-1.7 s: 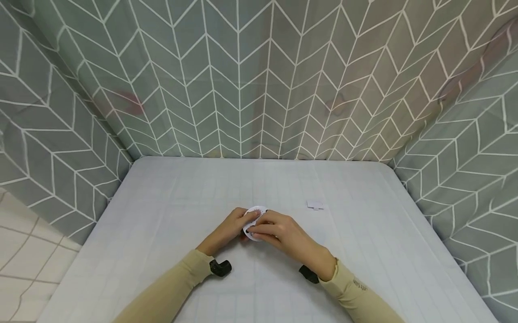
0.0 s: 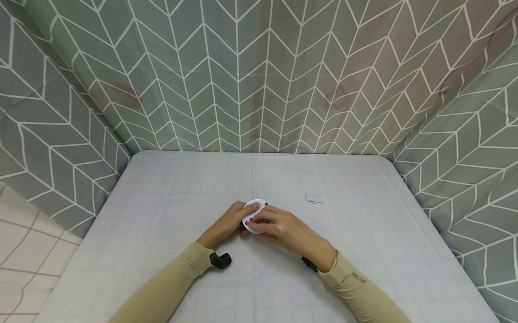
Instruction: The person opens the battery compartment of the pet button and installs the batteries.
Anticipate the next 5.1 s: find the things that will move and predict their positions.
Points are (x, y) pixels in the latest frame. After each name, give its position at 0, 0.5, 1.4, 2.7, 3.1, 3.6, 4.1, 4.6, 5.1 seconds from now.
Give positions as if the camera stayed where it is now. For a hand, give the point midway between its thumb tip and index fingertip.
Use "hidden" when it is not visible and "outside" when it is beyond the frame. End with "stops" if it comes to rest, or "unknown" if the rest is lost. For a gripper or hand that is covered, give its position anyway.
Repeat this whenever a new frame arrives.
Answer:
right hand: (252, 232) (253, 234) (253, 230) (286, 197) (290, 200) (292, 207) (303, 203) (311, 200) (306, 201)

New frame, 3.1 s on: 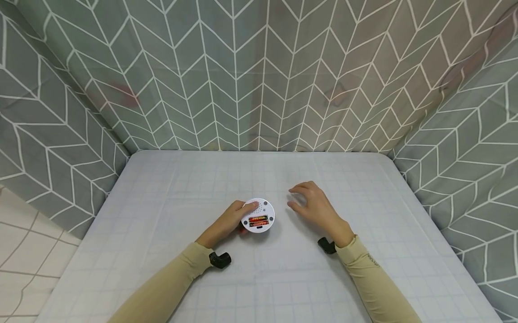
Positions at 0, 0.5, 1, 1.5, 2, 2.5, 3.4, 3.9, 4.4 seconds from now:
white battery compartment cover: hidden hidden (309, 198) (312, 196) (307, 197) (300, 200) (287, 204) (282, 206) (277, 210)
right hand: (289, 199) (291, 206) (303, 201) (311, 198) (306, 200) (296, 202) (279, 206) (275, 209) (270, 212)

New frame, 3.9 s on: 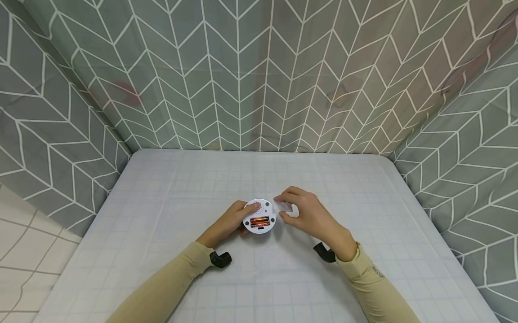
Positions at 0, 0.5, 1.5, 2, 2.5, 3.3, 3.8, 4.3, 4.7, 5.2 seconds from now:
white battery compartment cover: (283, 206) (279, 210) (265, 221) (262, 223) (260, 223) stops
right hand: (277, 209) (272, 212) (259, 226) (256, 229) (254, 230) (256, 230) (261, 224) (258, 222) (259, 224) (259, 219)

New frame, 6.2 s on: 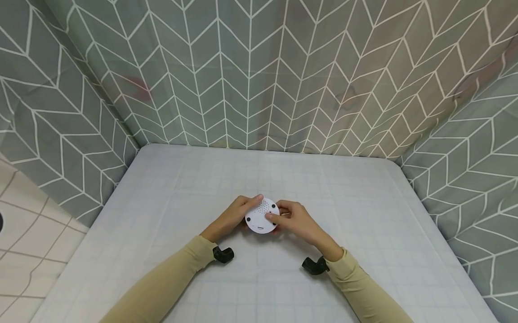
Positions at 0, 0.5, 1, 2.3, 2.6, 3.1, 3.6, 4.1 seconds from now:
round white and blue pet button: (262, 215) (263, 214) (266, 206) (265, 204) (265, 203) (264, 208) stops
white battery compartment cover: (261, 223) (261, 222) (263, 213) hidden hidden hidden hidden hidden
right hand: (266, 218) (267, 215) (270, 206) (270, 205) (270, 207) (268, 212) stops

